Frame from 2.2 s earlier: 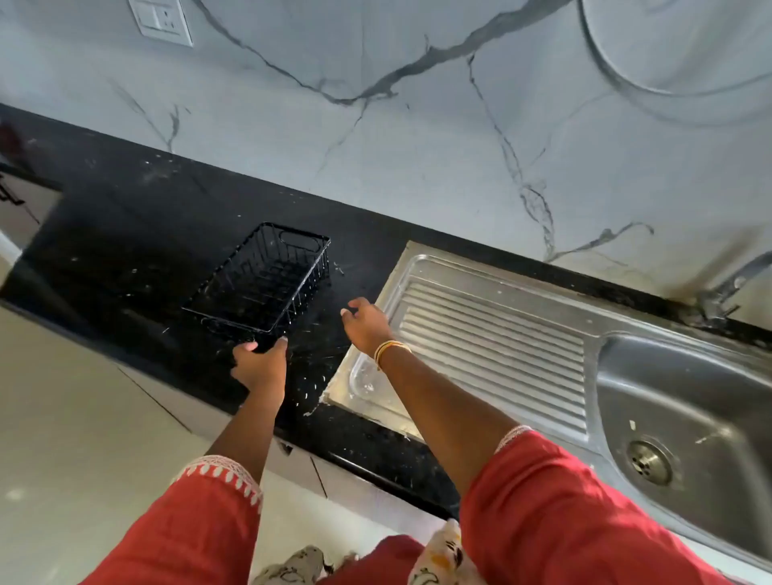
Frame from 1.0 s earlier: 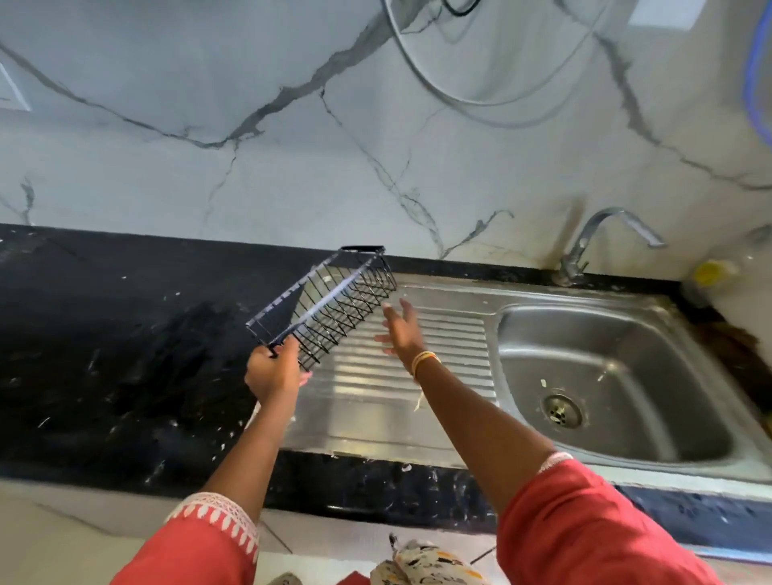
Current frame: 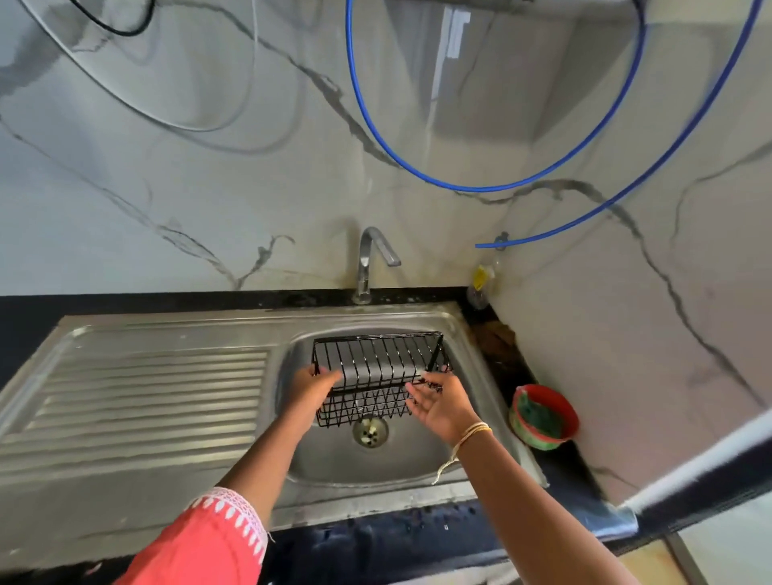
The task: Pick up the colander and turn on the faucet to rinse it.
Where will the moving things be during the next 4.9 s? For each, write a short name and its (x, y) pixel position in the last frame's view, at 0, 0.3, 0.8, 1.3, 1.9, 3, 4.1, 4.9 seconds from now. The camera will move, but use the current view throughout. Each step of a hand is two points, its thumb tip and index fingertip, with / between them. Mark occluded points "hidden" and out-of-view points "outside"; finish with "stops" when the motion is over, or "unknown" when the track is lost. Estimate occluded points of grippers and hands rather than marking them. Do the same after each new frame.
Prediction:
black wire basket colander: (379, 376) (373, 374) (359, 380) (353, 375) (372, 349) (384, 313) (374, 335) (384, 326)
left hand: (340, 373)/(333, 377) (337, 366)/(330, 370) (335, 364)/(326, 367) (329, 369)/(321, 364) (339, 345)/(331, 342) (344, 296)/(341, 292) (333, 368)/(331, 376) (364, 304)/(355, 326)
right hand: (419, 384)/(419, 377) (420, 378)/(420, 375) (362, 324)/(375, 293) (338, 316)/(344, 289) (426, 335)/(427, 349) (433, 313)/(438, 314) (393, 304)/(410, 291) (423, 299)/(434, 292)

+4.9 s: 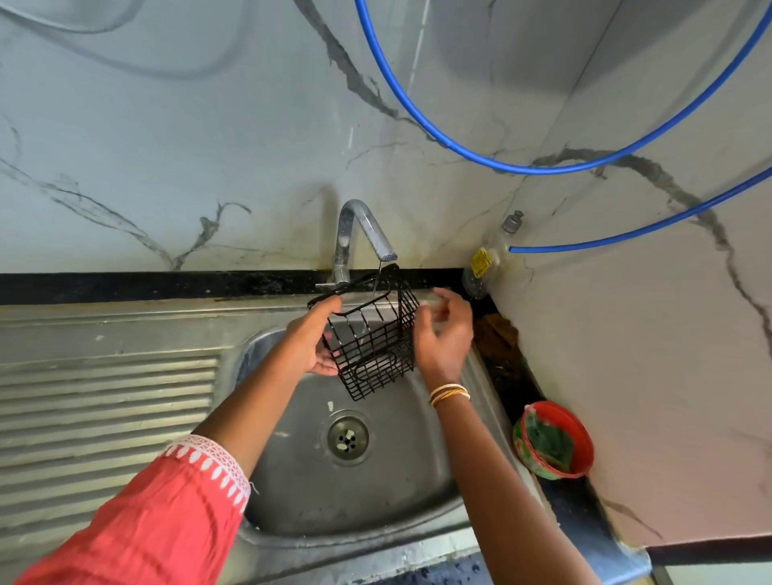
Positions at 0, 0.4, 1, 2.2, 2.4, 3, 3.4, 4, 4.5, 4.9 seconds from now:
black wire basket colander: (372, 334) (366, 332) (359, 344) (361, 336) (357, 332) (349, 321) (346, 310) (388, 339) (377, 327) (359, 318)
left hand: (345, 305)/(333, 328) (313, 336)/(324, 347) (314, 331)/(323, 356) (312, 304)/(303, 332) (298, 307)/(314, 358) (282, 338)/(335, 360) (282, 327)/(331, 349) (317, 339)/(319, 353) (307, 342)/(311, 291) (295, 268)/(305, 246)
right hand: (424, 305)/(437, 294) (422, 326)/(421, 344) (381, 323)/(401, 326) (431, 317)/(420, 326) (413, 322)/(416, 344) (433, 288)/(448, 283) (442, 299)/(407, 314) (456, 323)/(439, 317) (456, 312)/(427, 319) (440, 334)/(408, 330)

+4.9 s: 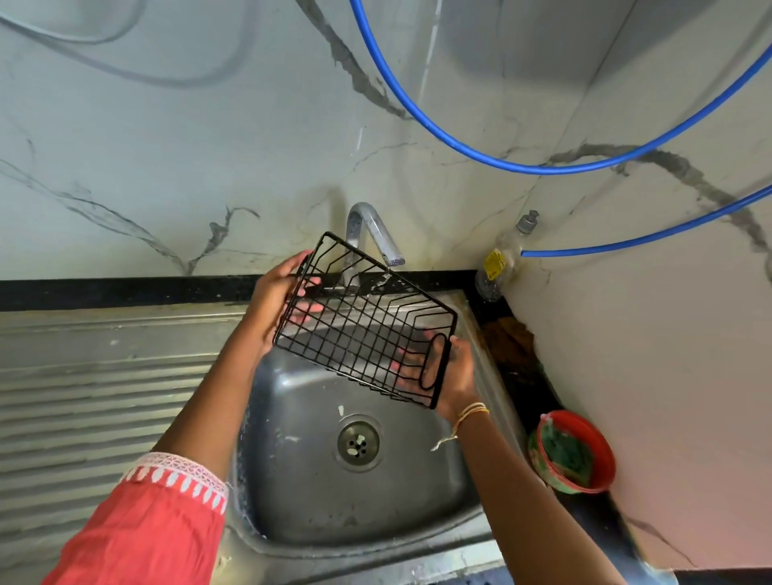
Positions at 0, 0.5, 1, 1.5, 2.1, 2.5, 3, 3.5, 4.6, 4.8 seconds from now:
black wire basket colander: (367, 323) (382, 343) (380, 312) (325, 329) (385, 305) (324, 308) (387, 319) (321, 300) (379, 327) (389, 326)
left hand: (300, 273)/(311, 250) (324, 311)/(316, 310) (315, 294)/(315, 264) (272, 288)/(258, 298) (303, 265)/(310, 260) (269, 250)/(258, 271) (309, 306)/(327, 324) (280, 238)/(264, 225) (295, 290)/(310, 347) (304, 279)/(311, 334)
right hand: (451, 339)/(418, 335) (468, 322)/(444, 347) (468, 296)/(442, 303) (414, 317)/(390, 344) (463, 276)/(438, 288) (405, 307)/(384, 336) (445, 271)/(438, 276) (396, 319)/(376, 329) (463, 286)/(434, 338) (472, 295)/(440, 346)

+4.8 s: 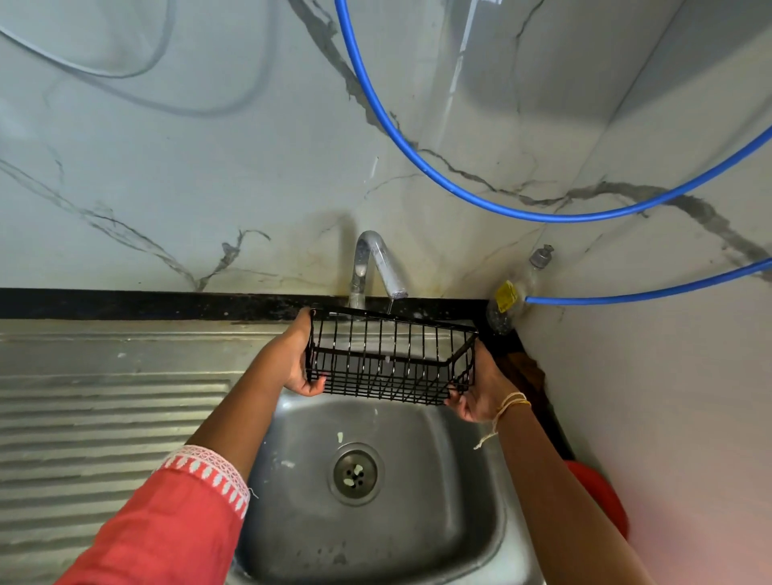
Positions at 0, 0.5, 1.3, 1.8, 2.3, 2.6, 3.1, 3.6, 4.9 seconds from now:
black wire basket colander: (391, 357) (421, 362) (351, 370) (378, 372) (364, 373) (360, 359) (361, 356) (372, 379) (289, 371)
left hand: (308, 304)/(312, 359) (357, 297)/(347, 338) (274, 381)/(298, 401) (358, 326)/(350, 354) (322, 375)/(333, 402) (295, 364)/(328, 394) (276, 374)/(316, 400) (308, 363)/(312, 344) (216, 380)/(233, 378)
right hand: (479, 330)/(442, 381) (511, 363)/(466, 405) (416, 321)/(417, 346) (399, 348)/(389, 350) (421, 334)/(409, 329) (452, 339)/(452, 337) (462, 331)/(438, 342) (456, 342)/(417, 364) (350, 289)/(345, 298)

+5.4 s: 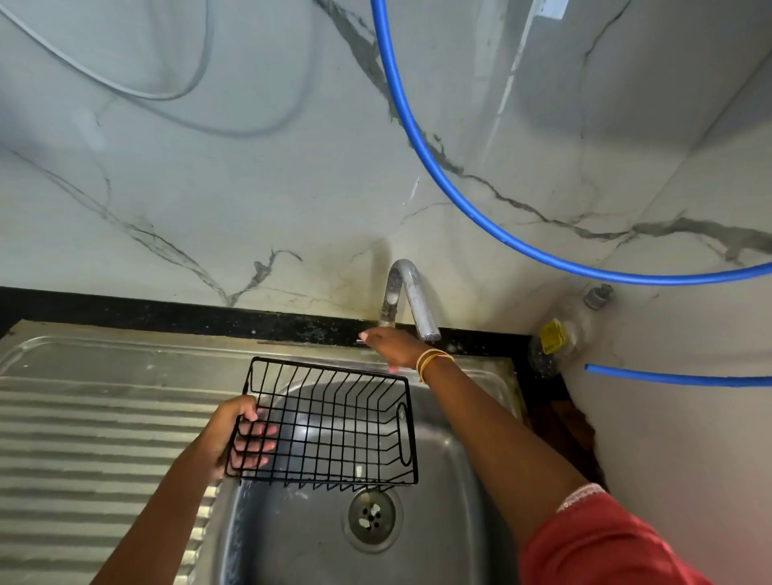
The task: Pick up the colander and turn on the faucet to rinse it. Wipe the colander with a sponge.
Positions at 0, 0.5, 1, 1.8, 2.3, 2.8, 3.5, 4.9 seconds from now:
black wire basket colander: (326, 425) (335, 438) (378, 486) (432, 516) (435, 495) (406, 486) (392, 493) (378, 464)
green sponge scrub pad: hidden hidden hidden hidden outside outside (481, 483) (300, 519)
left hand: (257, 418)/(270, 414) (265, 433)/(273, 436) (315, 457)/(339, 485) (378, 495)/(383, 551) (362, 503)/(390, 527) (328, 510)/(372, 552) (318, 510)/(366, 535) (288, 478)/(334, 486)
right hand: (364, 330)/(363, 335) (411, 357)/(399, 354) (480, 479)/(473, 470) (612, 573)/(603, 564) (602, 568)/(613, 584) (645, 578)/outside (485, 476)/(488, 459) (318, 509)/(332, 488)

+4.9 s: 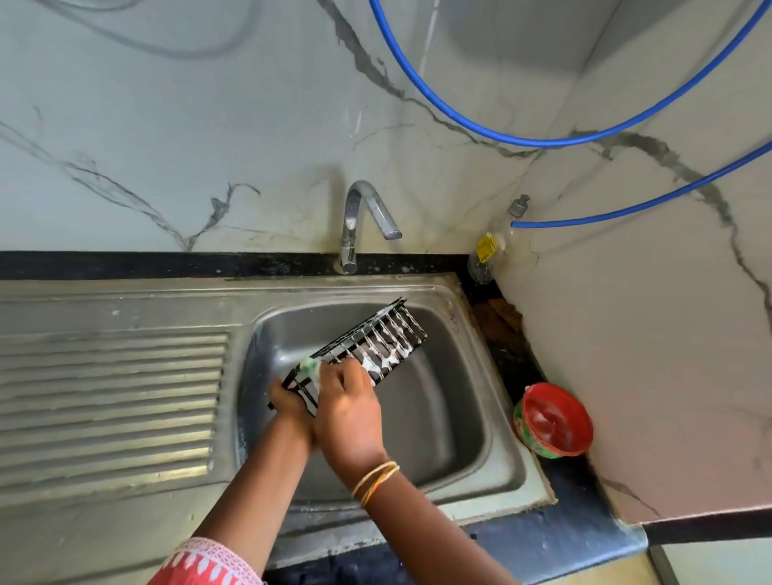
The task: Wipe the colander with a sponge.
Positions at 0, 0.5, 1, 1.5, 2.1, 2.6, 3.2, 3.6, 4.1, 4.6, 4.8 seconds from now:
black wire basket colander: (359, 353) (354, 362) (345, 354) (344, 344) (315, 366) (325, 361) (337, 362) (351, 352) (341, 342) (355, 339) (347, 338)
green sponge scrub pad: (312, 370) (382, 313) (412, 285) (328, 349) (335, 326) (363, 319) (369, 296) (313, 339) (385, 287) (338, 339) (401, 314)
left hand: (283, 375)/(325, 375) (291, 362)/(336, 375) (277, 363)/(316, 371) (290, 348)/(322, 354) (310, 345)/(329, 355) (279, 340)/(324, 374) (305, 349)/(353, 376) (304, 342)/(340, 361) (301, 328)/(338, 351) (322, 334)/(348, 349) (318, 334)/(349, 348)
right hand: (320, 377)/(327, 368) (395, 332)/(386, 318) (421, 296)/(418, 289) (338, 367)/(332, 343) (336, 329)/(326, 328) (334, 313)/(357, 332) (380, 322)/(379, 296) (349, 337)/(340, 326) (396, 305)/(394, 287) (359, 348)/(357, 332) (394, 330)/(388, 316)

